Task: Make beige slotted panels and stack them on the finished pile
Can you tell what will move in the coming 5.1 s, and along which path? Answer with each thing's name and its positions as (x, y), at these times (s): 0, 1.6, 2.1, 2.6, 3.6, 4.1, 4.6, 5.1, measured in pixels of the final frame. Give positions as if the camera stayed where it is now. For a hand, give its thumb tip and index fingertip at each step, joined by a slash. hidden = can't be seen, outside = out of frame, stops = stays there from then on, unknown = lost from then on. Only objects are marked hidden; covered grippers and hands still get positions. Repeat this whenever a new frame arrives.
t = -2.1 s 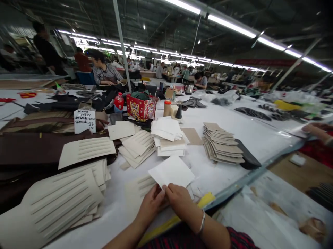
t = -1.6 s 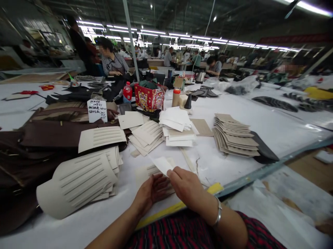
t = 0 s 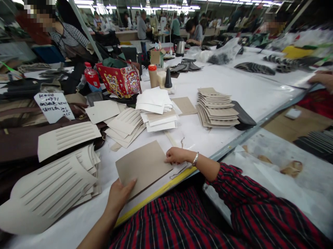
left hand: (136, 178)/(133, 176) (136, 178)/(134, 173) (140, 191)/(134, 181) (125, 188)/(126, 180) (123, 191)/(124, 181) (121, 190)/(120, 175) (154, 188)/(162, 180) (164, 182)/(169, 177)

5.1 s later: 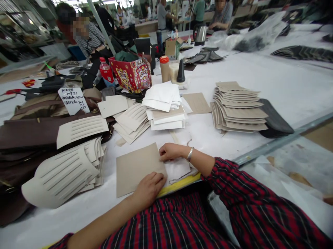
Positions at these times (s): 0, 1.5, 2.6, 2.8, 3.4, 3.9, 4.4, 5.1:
beige sheet with white adhesive back: (139, 168) (139, 166) (127, 169) (131, 167) (134, 165) (135, 165) (135, 166) (137, 169)
left hand: (161, 186)/(168, 181) (133, 186)/(143, 178) (112, 203)/(121, 191) (122, 194)/(129, 186) (134, 180)/(130, 177) (140, 181)/(135, 171) (138, 172)/(138, 165) (132, 164)/(128, 163)
right hand: (161, 161)/(164, 160) (163, 173)/(155, 169) (154, 188)/(146, 184) (141, 186)/(135, 182) (146, 175)/(146, 175) (144, 179)/(146, 170) (144, 169)/(141, 164) (148, 161)/(149, 162)

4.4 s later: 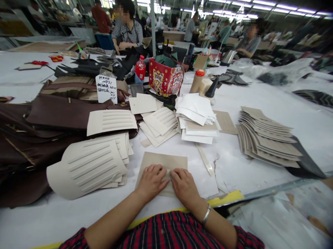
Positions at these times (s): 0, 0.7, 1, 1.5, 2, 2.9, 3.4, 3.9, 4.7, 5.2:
beige sheet with white adhesive back: (163, 173) (166, 177) (167, 176) (166, 179) (165, 178) (159, 179) (163, 182) (166, 180) (178, 177) (175, 176)
flat cream creasing stick: (204, 159) (204, 159) (204, 159) (204, 159) (204, 159) (201, 153) (208, 163) (167, 150) (212, 176) (200, 188)
left hand: (167, 180)/(166, 172) (160, 170)/(156, 168) (161, 167)/(164, 161) (157, 168)/(157, 159) (156, 166)/(157, 159) (182, 188)/(181, 170) (172, 207)/(178, 184) (161, 200)/(160, 174) (170, 192)/(172, 177) (160, 174)/(164, 165)
right hand: (174, 179)/(171, 173) (177, 171)/(178, 171) (175, 167)/(171, 161) (188, 169)/(182, 163) (180, 198)/(175, 186) (204, 159)/(206, 155) (204, 164)/(204, 162) (166, 156)/(165, 157) (205, 178)/(202, 181) unknown

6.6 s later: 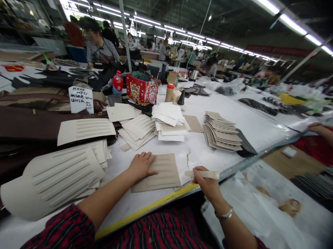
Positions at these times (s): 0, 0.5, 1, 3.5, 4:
beige sheet with white adhesive back: (157, 172) (150, 175) (151, 175) stops
flat cream creasing stick: (202, 174) (180, 157) hidden (163, 157) (161, 153)
left hand: (157, 172)/(155, 158) (152, 185)/(153, 168) (150, 189)/(153, 169) (152, 200)/(147, 168) (147, 197)/(143, 166)
right hand: (195, 171)/(193, 171) (177, 156)/(175, 158) unknown

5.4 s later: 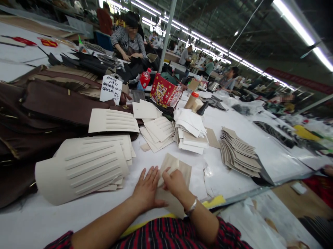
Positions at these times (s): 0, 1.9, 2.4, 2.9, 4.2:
beige sheet with white adhesive back: (173, 185) (198, 166) (221, 130) (213, 137) (213, 137)
flat cream creasing stick: (171, 170) (230, 176) (224, 143) (211, 156) hidden
right hand: (166, 170)/(164, 180) (233, 169)/(226, 172) (228, 136)/(226, 135) (212, 155)/(213, 155) (200, 131)/(198, 133)

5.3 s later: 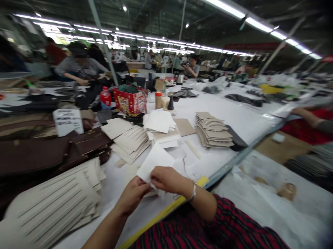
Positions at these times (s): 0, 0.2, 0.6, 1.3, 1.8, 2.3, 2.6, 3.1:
beige sheet with white adhesive back: (155, 165) (155, 166) (153, 172) (150, 183) (151, 160) (145, 175) stops
thin white backing paper: (158, 192) (156, 194) (212, 168) hidden hidden hidden hidden hidden
right hand: (153, 183)/(152, 180) (152, 185)/(153, 182) (227, 167)/(227, 172) (158, 208)/(158, 180) (158, 158)/(156, 149) (162, 179)/(162, 182) (165, 181)/(170, 185) (168, 183)/(170, 185)

